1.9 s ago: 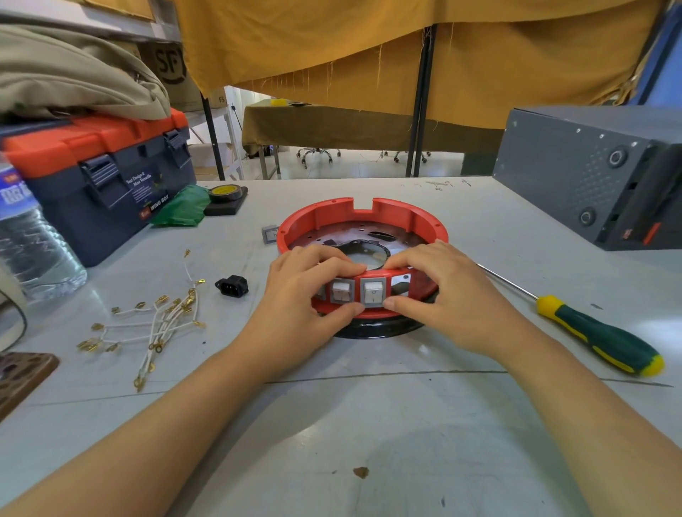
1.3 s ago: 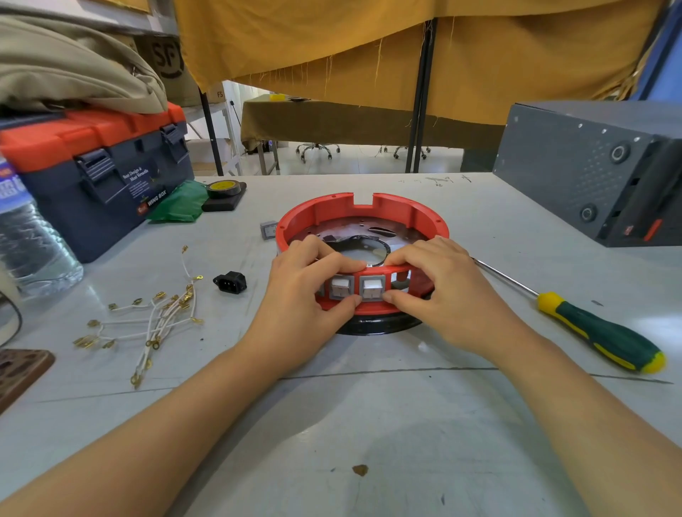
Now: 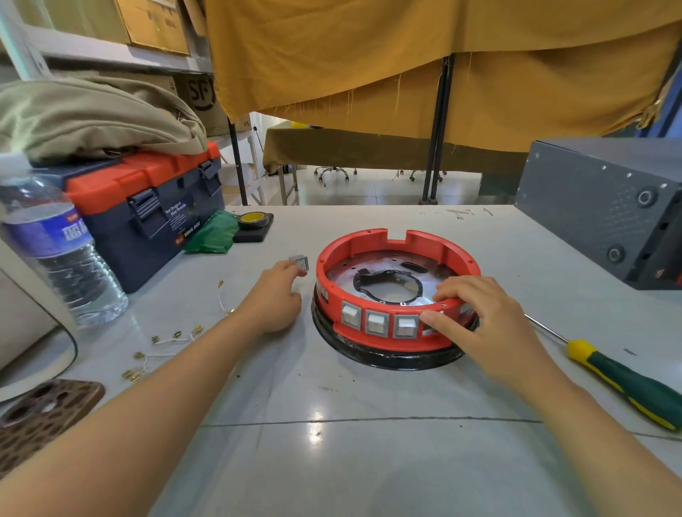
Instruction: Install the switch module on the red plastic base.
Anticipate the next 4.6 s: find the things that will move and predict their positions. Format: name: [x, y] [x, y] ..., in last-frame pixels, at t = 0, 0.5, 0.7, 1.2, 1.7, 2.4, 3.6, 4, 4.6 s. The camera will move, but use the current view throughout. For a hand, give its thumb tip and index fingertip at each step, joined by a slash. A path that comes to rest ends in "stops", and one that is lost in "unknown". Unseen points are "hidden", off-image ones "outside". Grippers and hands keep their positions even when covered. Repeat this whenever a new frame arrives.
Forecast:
grey rocker switch module: [300, 262] [306, 262] [308, 264] [308, 257] [307, 248] [413, 334] [414, 340] [414, 340] [411, 336]
left hand: [293, 290]/[305, 268] [305, 280]/[311, 271] [302, 279]/[307, 276] [312, 271]/[318, 263] [315, 247]/[314, 230] [408, 337]/[414, 305] [407, 343]/[406, 320] [409, 341]/[408, 327] [392, 320]/[393, 296]
right hand: [426, 314]/[428, 298] [426, 313]/[428, 301] [425, 311]/[428, 302] [432, 311]/[427, 298] [428, 309]/[432, 294] [426, 311]/[419, 299] [415, 323]/[404, 298] stops

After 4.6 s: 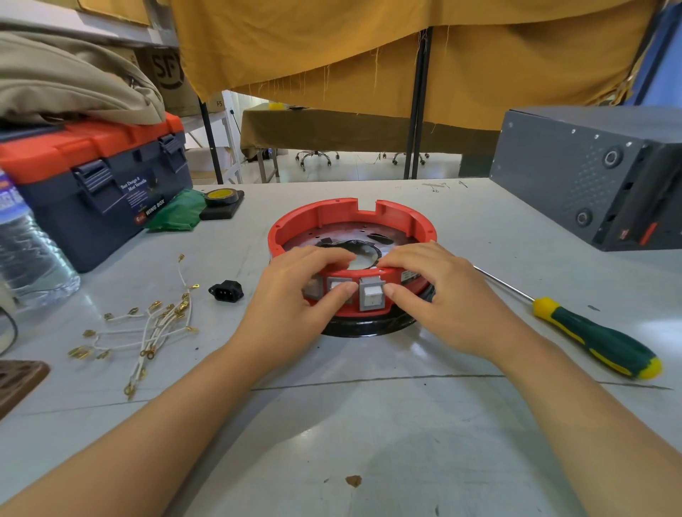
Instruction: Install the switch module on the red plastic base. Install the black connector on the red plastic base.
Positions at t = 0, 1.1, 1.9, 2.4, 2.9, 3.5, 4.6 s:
red round plastic base: [353, 264] [352, 264] [354, 264] [353, 265] [354, 264] [357, 272] [358, 366]
grey rocker switch module: [371, 293] [372, 292] [371, 290] [370, 288] [370, 290] [375, 303] [426, 440]
left hand: [354, 280]/[355, 257] [360, 276]/[365, 261] [359, 282]/[365, 265] [359, 300]/[361, 267] [356, 282]/[365, 267] [339, 261]/[352, 258] [233, 258]/[248, 245]
right hand: [383, 281]/[373, 260] [382, 273]/[370, 260] [380, 282]/[370, 260] [379, 294]/[374, 260] [381, 279]/[371, 262] [384, 274]/[382, 280] [409, 278]/[390, 249]

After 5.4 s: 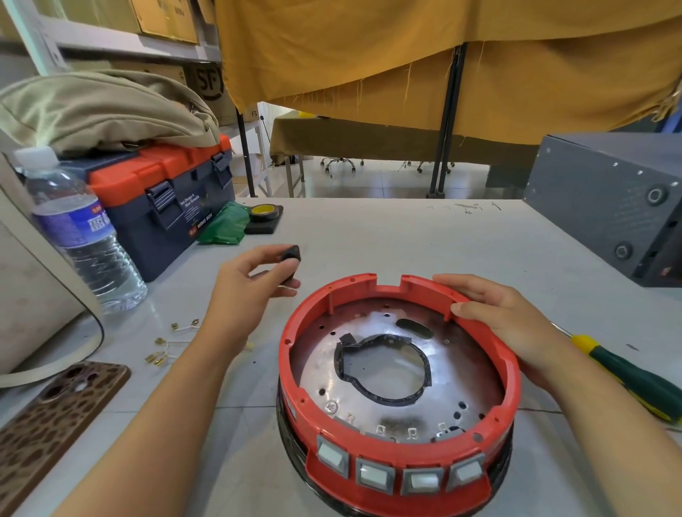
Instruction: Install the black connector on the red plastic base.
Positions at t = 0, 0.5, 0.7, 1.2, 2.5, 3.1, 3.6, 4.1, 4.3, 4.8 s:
red round plastic base: [396, 389] [399, 390] [398, 390] [394, 385] [395, 370] stops
black power connector: [289, 262] [333, 269] [337, 265] [390, 254] [393, 261] [388, 251] [392, 259] [390, 269] [390, 270] [390, 276]
left hand: [293, 262]/[295, 246] [329, 277]/[340, 255] [329, 268]/[346, 251] [387, 269]/[393, 244] [392, 258]/[389, 252] [389, 253]/[392, 249] [377, 255]/[383, 258] [372, 265]/[377, 268] [372, 265]/[378, 269] [371, 270]/[378, 274]
right hand: [452, 309]/[430, 281] [454, 309]/[430, 281] [453, 309]/[431, 281] [418, 277]/[405, 248] [399, 261]/[395, 222] [395, 250]/[397, 245] [405, 253]/[403, 254] [402, 264]/[404, 266] [403, 265]/[405, 267] [402, 270]/[403, 274]

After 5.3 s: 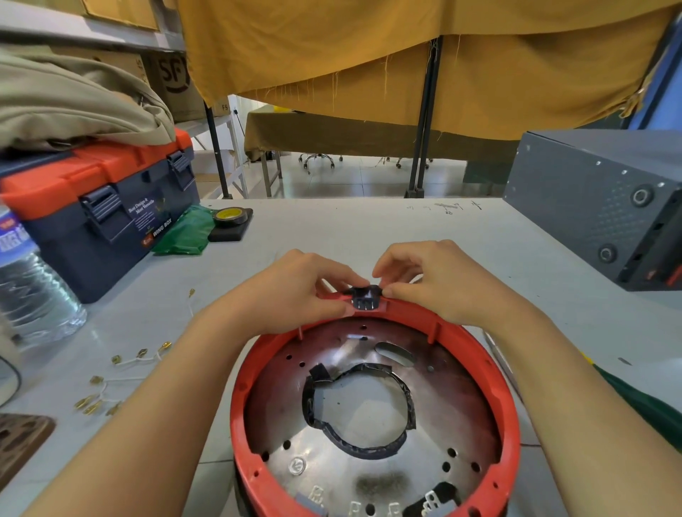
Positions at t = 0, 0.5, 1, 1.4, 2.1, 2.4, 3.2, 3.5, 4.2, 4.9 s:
red round plastic base: [374, 409] [374, 409] [375, 411] [376, 410] [373, 414] [373, 414] [371, 421] [371, 425] [382, 411] [353, 398]
grey rocker switch module: hidden hidden hidden hidden hidden outside outside [429, 514] [361, 475] [257, 420]
black power connector: [365, 297] [365, 301] [364, 304] [363, 306] [363, 307] [365, 305] [365, 304] [372, 300] [421, 307] [436, 329]
left hand: [355, 305]/[374, 285] [362, 316]/[370, 293] [359, 318]/[367, 297] [355, 319]/[366, 298] [343, 314]/[364, 296] [343, 314]/[368, 290] [344, 305]/[361, 288] [297, 302]/[302, 295] [237, 338]/[255, 320] [250, 318]/[262, 292]
right hand: [383, 291]/[375, 286] [387, 295]/[368, 294] [390, 307]/[361, 299] [393, 297]/[359, 300] [400, 298]/[362, 301] [394, 298]/[368, 283] [390, 299]/[364, 290] [398, 299]/[374, 287] [455, 313]/[427, 293] [409, 315]/[394, 287]

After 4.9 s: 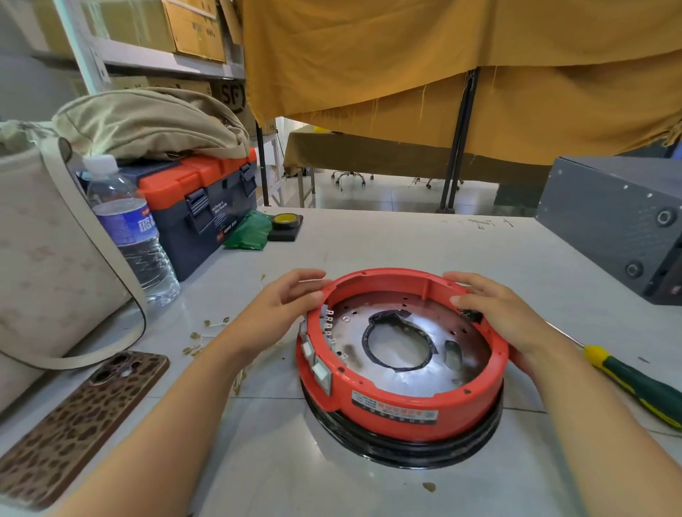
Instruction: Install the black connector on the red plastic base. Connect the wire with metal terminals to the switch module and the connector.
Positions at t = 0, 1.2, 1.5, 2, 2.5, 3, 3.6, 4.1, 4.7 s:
grey rocker switch module: [322, 374] [305, 372] [307, 372] [310, 372] [312, 372] [314, 372] [316, 375] [312, 380] [312, 380]
white wire with brass terminals: [211, 333] [266, 312] [274, 315] [264, 271] [267, 257] [266, 270] [237, 254] [298, 260] [330, 275]
left hand: [321, 292]/[330, 274] [284, 336]/[278, 339] [284, 313]/[283, 320] [263, 269]/[261, 267] [279, 275]/[284, 259] [254, 255]/[258, 243] [217, 242]/[224, 226] [287, 263]/[283, 247] [323, 277]/[319, 262]
right hand: [449, 302]/[436, 279] [453, 304]/[437, 282] [454, 303]/[438, 281] [454, 304]/[438, 281] [454, 304]/[438, 283] [456, 304]/[438, 283] [454, 298]/[441, 276] [417, 300]/[401, 286] [411, 307]/[403, 303]

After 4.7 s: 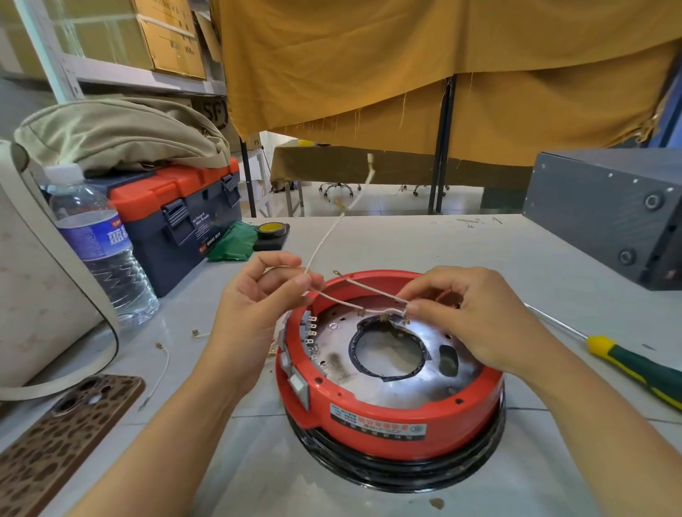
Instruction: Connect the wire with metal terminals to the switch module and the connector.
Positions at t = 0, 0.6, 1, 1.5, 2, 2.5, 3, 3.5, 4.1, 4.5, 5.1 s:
red round plastic base: [391, 375] [391, 375] [391, 375] [391, 375] [391, 375] [391, 375] [391, 375] [381, 388] [375, 387] stops
white wire with brass terminals: [318, 279] [386, 323] [396, 335] [400, 314] [404, 345] [403, 351] [393, 361] [387, 375] [397, 387] [393, 383] [391, 383]
left hand: [307, 277]/[302, 263] [344, 312]/[359, 307] [352, 324]/[365, 321] [349, 323]/[358, 323] [357, 337]/[371, 320] [433, 303]/[434, 280] [427, 305]/[430, 297] [434, 316]/[440, 321] [453, 331]/[447, 333] [444, 326]/[448, 327] [437, 323]/[445, 325]
right hand: [404, 304]/[395, 300] [433, 283]/[422, 276] [437, 281]/[428, 252] [455, 250]/[434, 270] [442, 283]/[435, 284] [432, 289]/[429, 295] [447, 275]/[436, 275] [446, 302]/[432, 289] [445, 303]/[428, 293] stops

